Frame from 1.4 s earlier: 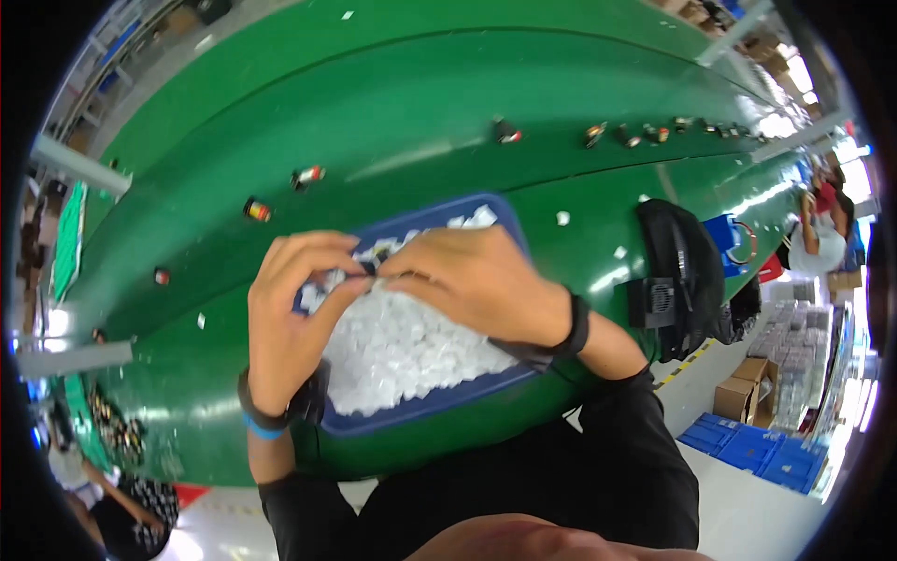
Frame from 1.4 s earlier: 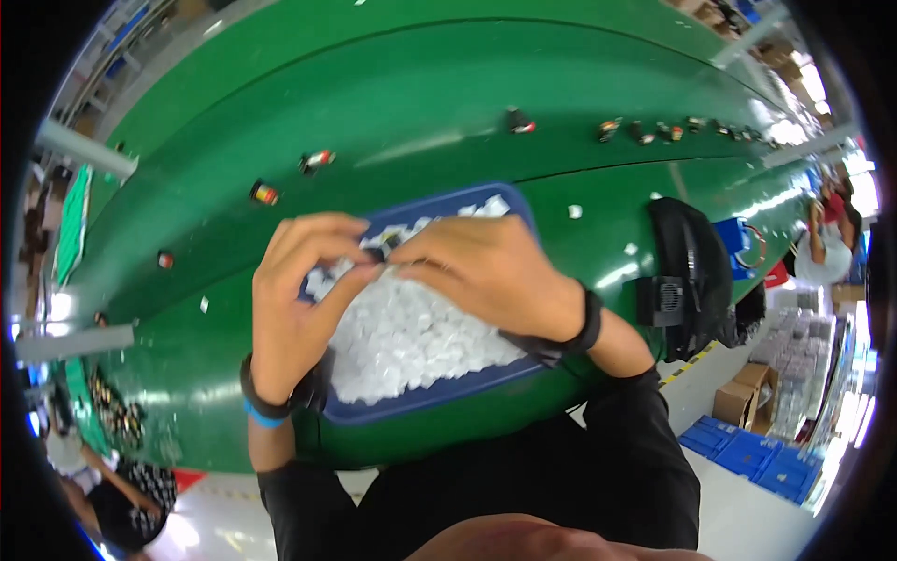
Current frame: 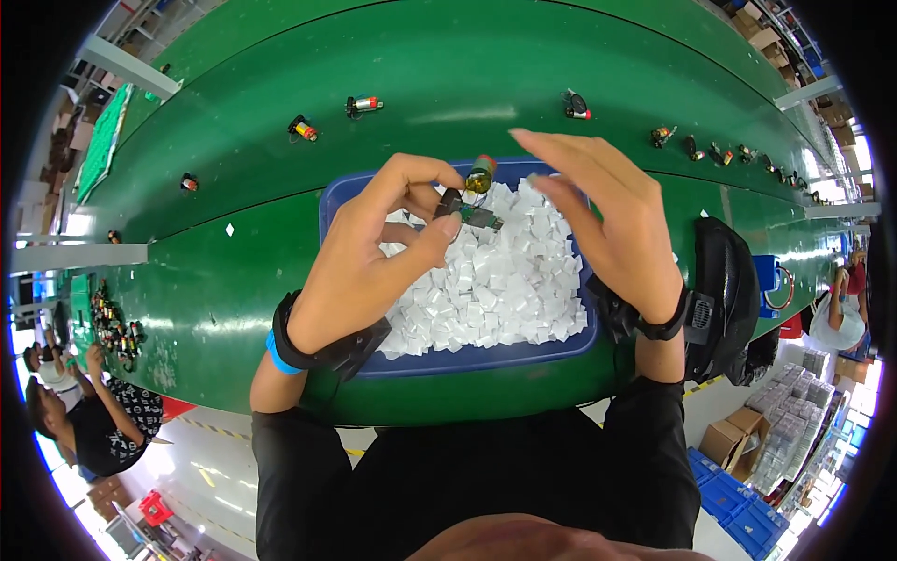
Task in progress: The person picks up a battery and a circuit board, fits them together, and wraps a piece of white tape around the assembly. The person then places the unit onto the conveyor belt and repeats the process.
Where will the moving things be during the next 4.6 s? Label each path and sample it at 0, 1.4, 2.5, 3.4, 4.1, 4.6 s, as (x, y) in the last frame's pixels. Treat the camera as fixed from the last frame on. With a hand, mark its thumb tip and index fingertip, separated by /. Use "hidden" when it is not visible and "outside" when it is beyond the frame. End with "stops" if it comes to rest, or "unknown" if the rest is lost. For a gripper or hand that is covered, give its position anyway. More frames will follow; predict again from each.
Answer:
battery and circuit board unit: (471, 199) (475, 213) (531, 191) (522, 226) (522, 233) (528, 248)
left hand: (453, 232)/(453, 187) (448, 205)/(441, 165) (503, 275)/(497, 274) (495, 236)/(470, 207) (519, 260)/(488, 228) (518, 251)/(491, 234)
right hand: (538, 190)/(527, 153) (502, 233)/(500, 169) (526, 217)/(533, 184) (512, 239)/(530, 213) (531, 248)/(546, 226) (521, 273)/(541, 238)

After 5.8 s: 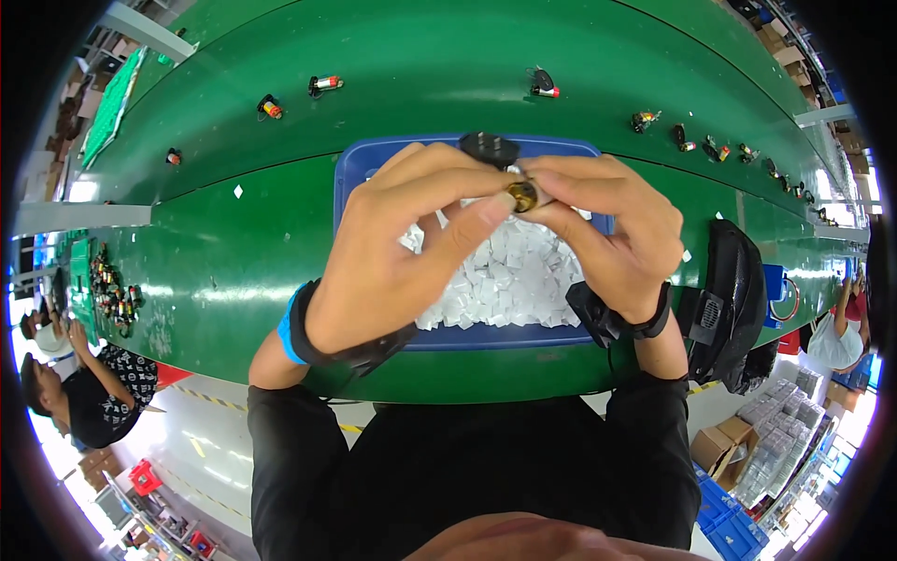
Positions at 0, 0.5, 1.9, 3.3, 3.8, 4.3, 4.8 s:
battery and circuit board unit: (517, 191) (516, 190) (510, 229) (544, 175) (554, 208) (550, 188) (545, 192)
left hand: (498, 209)/(508, 184) (492, 173)/(497, 131) (504, 180)/(523, 176) (531, 205)/(537, 137) (520, 223)/(547, 172) (532, 205)/(552, 170) (539, 204)/(548, 188)
right hand: (535, 201)/(553, 174) (529, 204)/(529, 163) (529, 246)/(540, 223) (560, 199)/(554, 189) (569, 209)/(557, 235) (565, 211)/(595, 186) (551, 214)/(572, 175)

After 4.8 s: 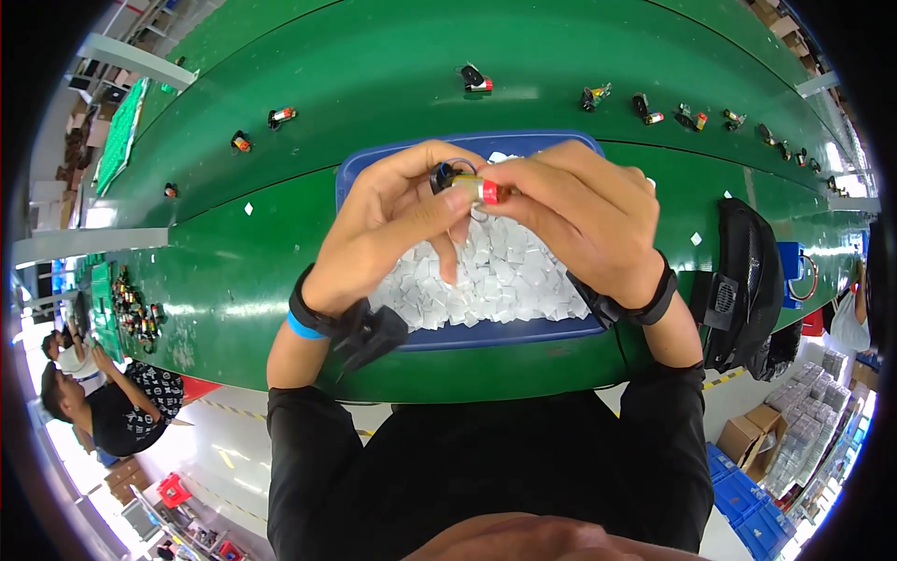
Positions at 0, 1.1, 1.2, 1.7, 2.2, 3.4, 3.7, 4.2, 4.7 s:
battery and circuit board unit: (468, 185) (384, 87) stops
battery and circuit board unit: (476, 80) (494, 132) (498, 132) (489, 160) (482, 182) (516, 194) (522, 211) (539, 243) (535, 231)
white tape square: hidden (474, 159) (482, 172) (493, 202) (499, 217) hidden hidden hidden hidden
left hand: (474, 196)/(492, 180) (471, 116)/(476, 144) (469, 147)/(481, 159) (446, 209)/(475, 168) (470, 215)/(491, 192) (487, 220)/(483, 192) (481, 212)/(487, 205) (493, 197)/(516, 209) (507, 209)/(534, 201)
right hand: (496, 205)/(500, 165) (492, 167)/(501, 160) (492, 173)/(506, 173) (503, 193)/(523, 201) (510, 214)/(527, 212) (528, 210)/(521, 164) (530, 233)/(526, 193) (540, 254)/(544, 232) (560, 254)/(559, 236)

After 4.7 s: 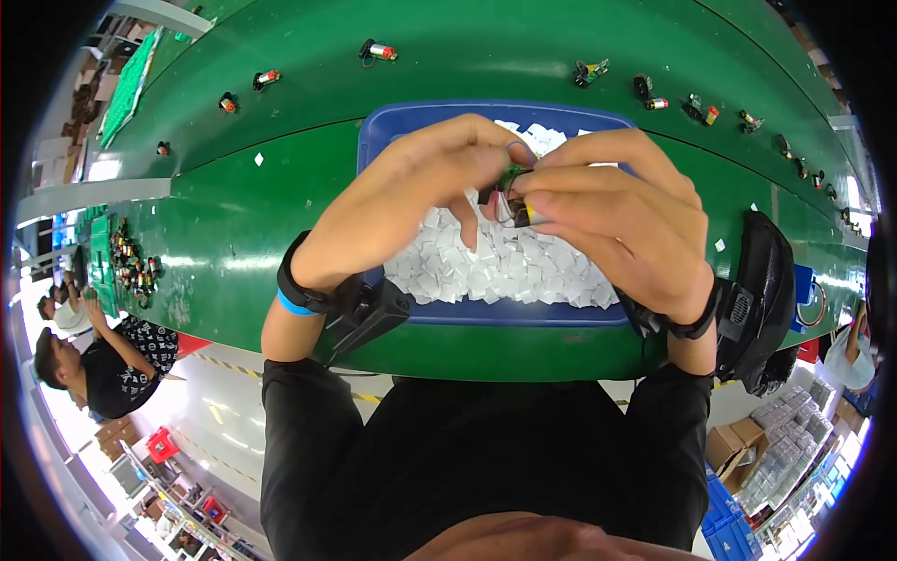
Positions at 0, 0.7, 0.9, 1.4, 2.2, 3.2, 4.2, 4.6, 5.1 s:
battery and circuit board unit: (514, 199) (534, 172) (544, 171) (526, 141) (516, 162) (487, 181) (422, 90) (403, 66) (403, 66)
battery and circuit board unit: (590, 72) (590, 72) (590, 72) (590, 72) (590, 72) (590, 72) (481, 123) (468, 158) (447, 147)
white tape square: hidden hidden hidden hidden hidden (538, 189) hidden hidden (466, 162)
left hand: (495, 177)/(525, 172) (517, 207)/(531, 148) (528, 208)/(535, 145) (513, 167)/(514, 107) (508, 192)/(507, 125) (482, 196)/(499, 182) (474, 93)/(475, 91) (441, 172)/(443, 149) (416, 159)/(441, 147)
right hand: (545, 226)/(543, 207) (578, 185)/(575, 164) (583, 190)/(582, 170) (559, 188)/(573, 155) (541, 189)/(540, 153) (516, 219)/(522, 172) (515, 136)/(545, 122) (498, 169)/(502, 157) (496, 182)/(495, 163)

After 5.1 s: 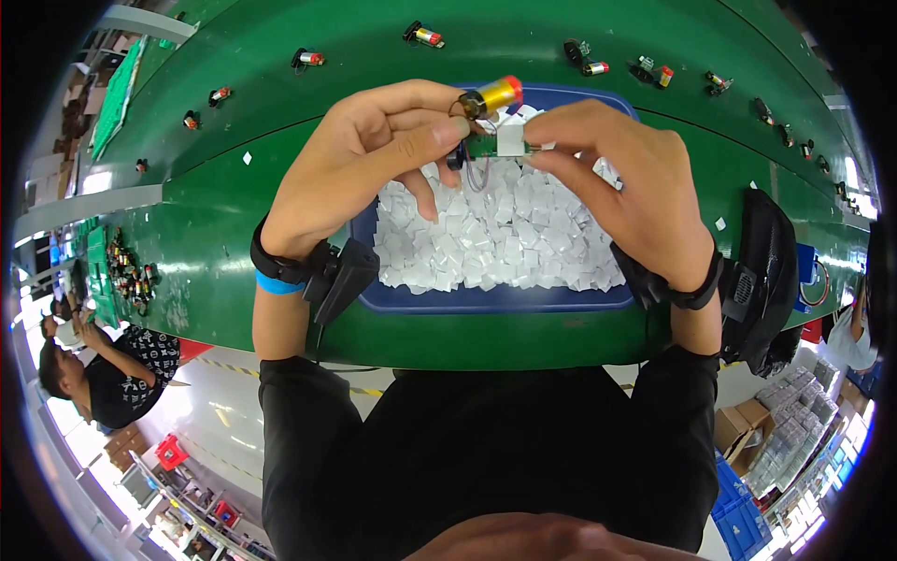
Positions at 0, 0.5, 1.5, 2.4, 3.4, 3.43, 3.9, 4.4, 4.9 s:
battery and circuit board unit: (489, 123) (506, 122) (532, 196) (487, 159) (479, 150) (489, 148) (485, 139) (480, 160) (426, 61)
left hand: (457, 136)/(478, 125) (481, 172)/(497, 118) (491, 198)/(525, 140) (466, 164)/(486, 118) (479, 187)/(487, 138) (479, 184)/(487, 135) (477, 166)/(476, 94) (483, 179)/(485, 111) (443, 74)/(439, 53)
right hand: (543, 161)/(544, 140) (542, 152)/(546, 132) (540, 166)/(538, 150) (528, 185)/(523, 171) (506, 172)/(499, 151) (507, 168)/(507, 139) (515, 168)/(524, 136) (517, 181)/(507, 164) (493, 178)/(479, 147)

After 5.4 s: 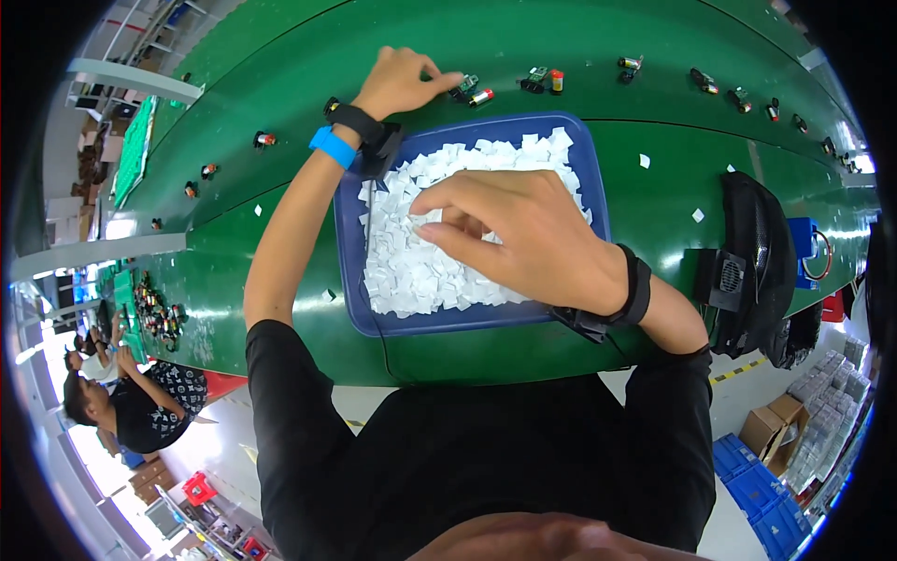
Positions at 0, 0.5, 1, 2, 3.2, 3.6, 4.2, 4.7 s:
battery and circuit board unit: (471, 91) (456, 160) (434, 158) (444, 160) (422, 184) (425, 179) (421, 165) (428, 177)
left hand: (446, 76)/(434, 63) (428, 158)/(432, 146) (401, 192)/(409, 176) (422, 199)/(415, 147) (414, 188)/(426, 162) (434, 202)/(434, 166) (420, 189)/(404, 141) (423, 201)/(409, 153)
right hand: (431, 235)/(429, 217) (469, 140)/(467, 113) (478, 173)/(464, 158) (493, 130)/(473, 102) (466, 207)/(446, 190) (463, 180)/(448, 169) (444, 176)/(444, 143) (442, 185)/(443, 162)

